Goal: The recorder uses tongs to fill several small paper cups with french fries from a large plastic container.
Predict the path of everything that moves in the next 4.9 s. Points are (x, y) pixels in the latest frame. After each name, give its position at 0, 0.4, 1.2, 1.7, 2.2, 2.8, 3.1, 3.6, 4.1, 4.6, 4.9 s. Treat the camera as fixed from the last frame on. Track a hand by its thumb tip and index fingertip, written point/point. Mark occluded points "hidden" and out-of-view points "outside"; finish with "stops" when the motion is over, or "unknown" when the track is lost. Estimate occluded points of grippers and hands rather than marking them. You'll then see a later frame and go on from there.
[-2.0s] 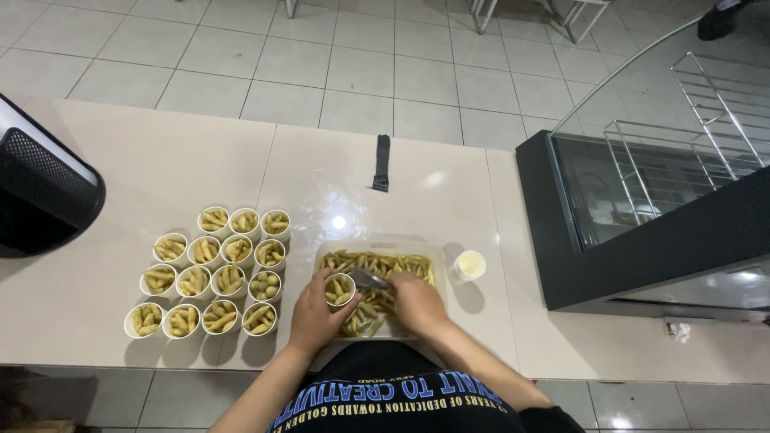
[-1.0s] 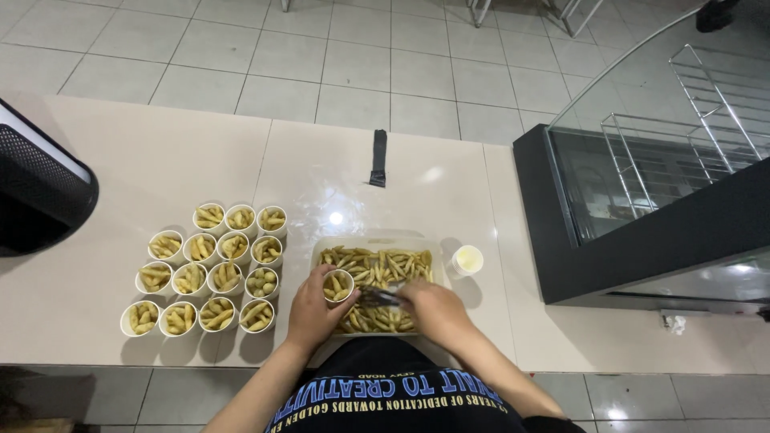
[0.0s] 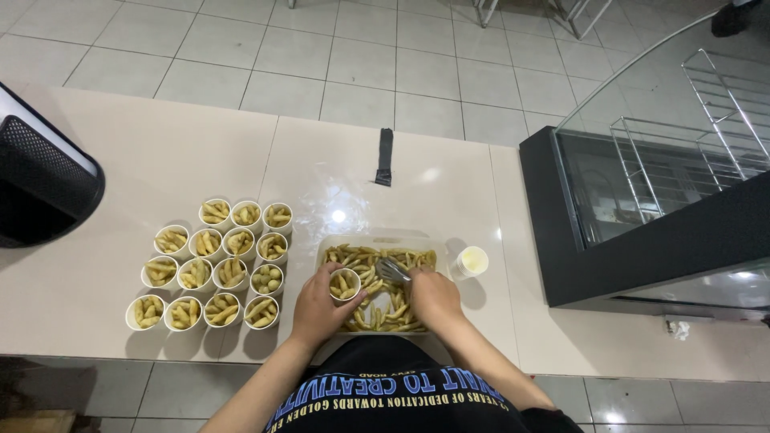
metal tongs: (398, 274) (396, 264) (402, 295) (427, 306) (375, 310) (413, 261) (390, 276) (429, 263) (428, 268) (403, 264) (411, 266)
right hand: (416, 285)/(412, 279) (416, 276)/(413, 265) (422, 301)/(418, 296) (452, 312)/(452, 307) (381, 312)/(380, 307) (422, 273)/(426, 263) (404, 289)/(403, 276) (447, 275)/(441, 264) (442, 278)/(437, 269) (416, 275)/(415, 267) (423, 275)/(422, 269)

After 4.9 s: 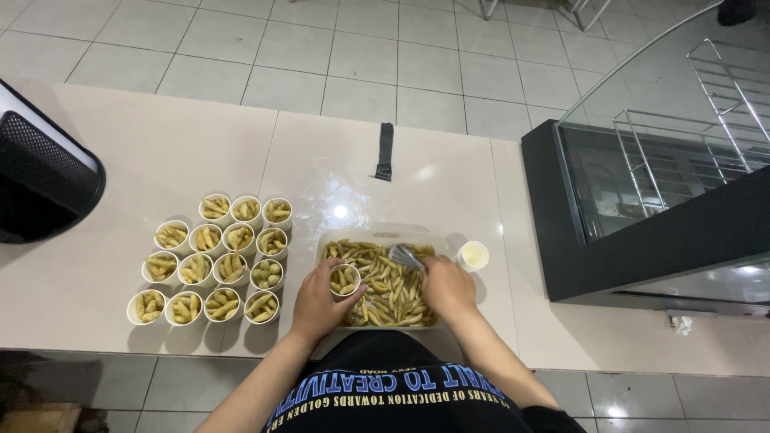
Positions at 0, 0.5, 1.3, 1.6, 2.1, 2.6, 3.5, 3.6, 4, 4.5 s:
metal tongs: (411, 261) (409, 263) (374, 276) (379, 271) (372, 276) (373, 275) (418, 292) (417, 291) (411, 291) (440, 286)
right hand: (423, 270)/(423, 263) (423, 274)/(419, 262) (390, 287)/(385, 274) (398, 284)/(393, 267) (390, 288)/(385, 274) (393, 287)/(388, 274) (434, 309)/(429, 288) (431, 309)/(429, 287) (413, 306)/(418, 275) (388, 316)/(388, 287)

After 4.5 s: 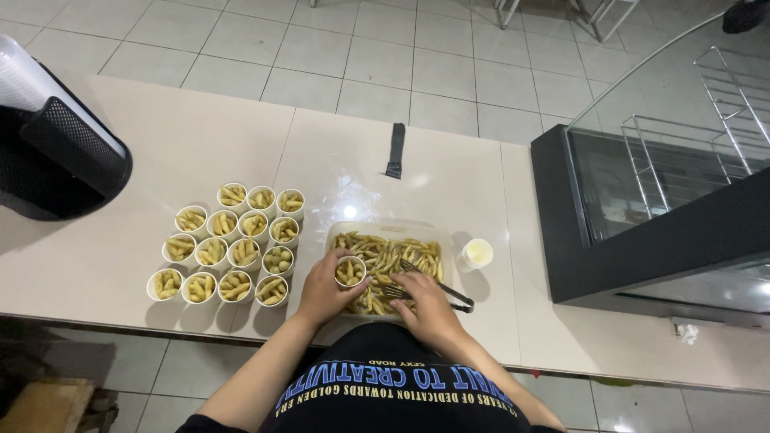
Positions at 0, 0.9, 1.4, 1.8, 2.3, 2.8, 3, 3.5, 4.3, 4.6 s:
white paper cup: (350, 272) (279, 263) (165, 237) (99, 222) (49, 190) (68, 137) (106, 141) (147, 151) (93, 128) (93, 128)
left hand: (368, 282)/(349, 254) (322, 295)/(317, 249) (264, 282)/(260, 239) (225, 274)/(223, 229) (194, 250)/(194, 214) (188, 186)/(172, 160) (202, 184)/(189, 160) (222, 192)/(215, 168) (207, 185)/(189, 154) (235, 230)/(229, 201)
right hand: (392, 304)/(393, 277) (335, 286)/(328, 260) (270, 272)/(266, 248) (235, 266)/(234, 239) (212, 254)/(212, 227) (225, 236)/(227, 214) (222, 234)/(225, 214) (226, 230)/(230, 213) (240, 233)/(245, 214) (266, 242)/(282, 210)

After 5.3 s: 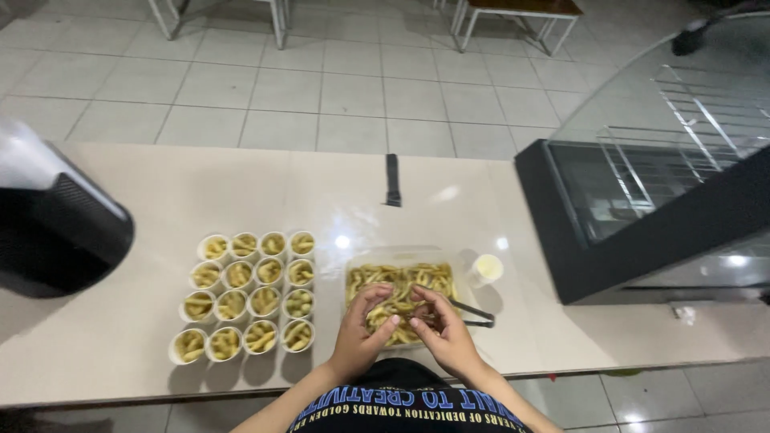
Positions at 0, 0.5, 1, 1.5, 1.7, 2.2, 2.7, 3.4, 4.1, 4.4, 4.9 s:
stack of white paper cups: (486, 269) (486, 269) (510, 267) (498, 294) (503, 290) (495, 289) (486, 291) (481, 297) (526, 244) (503, 251) (500, 248)
white paper cup: hidden hidden hidden hidden (472, 297) (468, 296) (461, 294) (436, 284) (436, 276) stops
left hand: (394, 320)/(388, 293) (409, 322)/(408, 310) (432, 323)/(431, 312) (462, 310)/(465, 287) (469, 314)/(469, 307) (469, 314)/(465, 305) (466, 311)/(460, 267) (451, 300)/(439, 264) (454, 290)/(441, 264) (455, 291)/(443, 265) (457, 294)/(447, 267)
right hand: (413, 323)/(414, 290) (462, 296)/(467, 271) (480, 274)/(506, 259) (475, 316)/(465, 286) (470, 313)/(461, 288) (467, 312)/(456, 288) (466, 313)/(451, 284) (468, 322)/(453, 285) (505, 258)/(522, 232) (491, 261)/(504, 241) (494, 258)/(510, 239)

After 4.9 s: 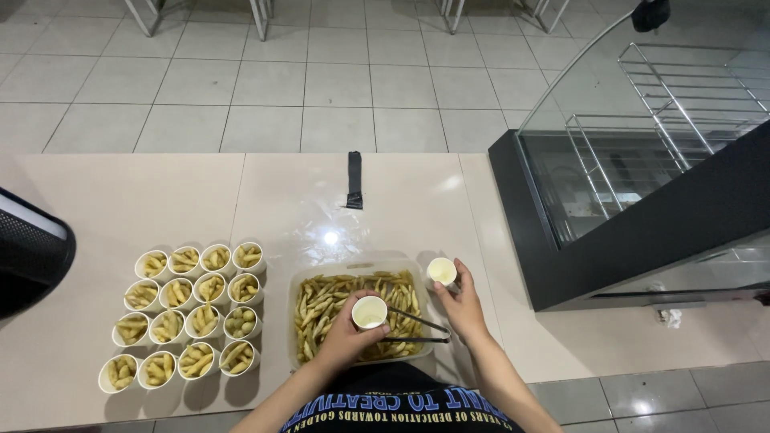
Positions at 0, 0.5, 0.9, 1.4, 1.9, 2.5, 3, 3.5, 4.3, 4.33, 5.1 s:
metal tongs: (411, 328) (411, 328) (390, 318) (360, 313) (387, 298) (371, 302) (413, 292) (400, 298) (419, 312) (419, 313) (362, 335)
white paper cup: (369, 313) (342, 307) (303, 304) (289, 303) (289, 304) (292, 303) (294, 299) (292, 295) (295, 304) stops
left hand: (386, 329)/(379, 298) (364, 322)/(348, 287) (326, 312)/(303, 286) (312, 306)/(287, 286) (312, 307)/(287, 286) (315, 308)/(292, 287) (315, 305)/(294, 282) (312, 303)/(294, 281) (314, 312)/(292, 283) stops
right hand: (436, 284)/(455, 260) (417, 293)/(429, 257) (403, 344)/(396, 309) (369, 333)/(360, 318) (402, 323)/(390, 308) (384, 330)/(367, 317) (414, 312)/(408, 300) (402, 322)/(399, 314) (422, 326)/(420, 326) (422, 326)/(420, 326) (353, 341)/(350, 336)

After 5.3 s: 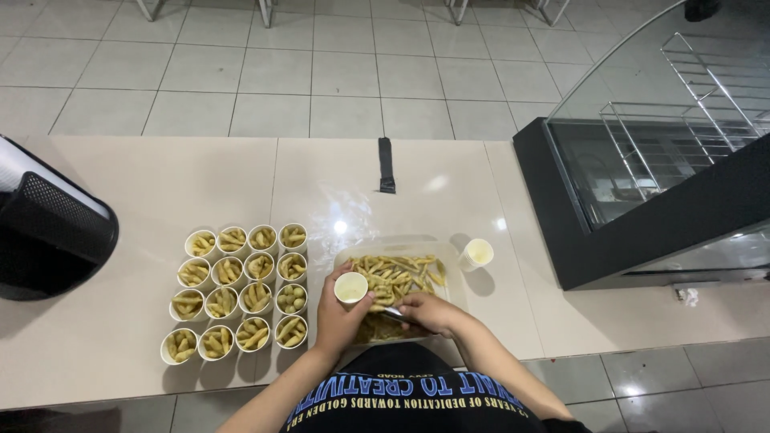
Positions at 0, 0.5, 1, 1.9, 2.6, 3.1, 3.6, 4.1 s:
metal tongs: (392, 312) (417, 286) (397, 285) (454, 268) (409, 277) (426, 271) (417, 270) (403, 271)
right hand: (400, 310)/(392, 314) (435, 292)/(432, 293) (412, 299)/(398, 282) (462, 291)/(455, 269) (436, 305)/(422, 279) (438, 283)/(438, 278) (432, 282)/(432, 275) (424, 289)/(419, 273)

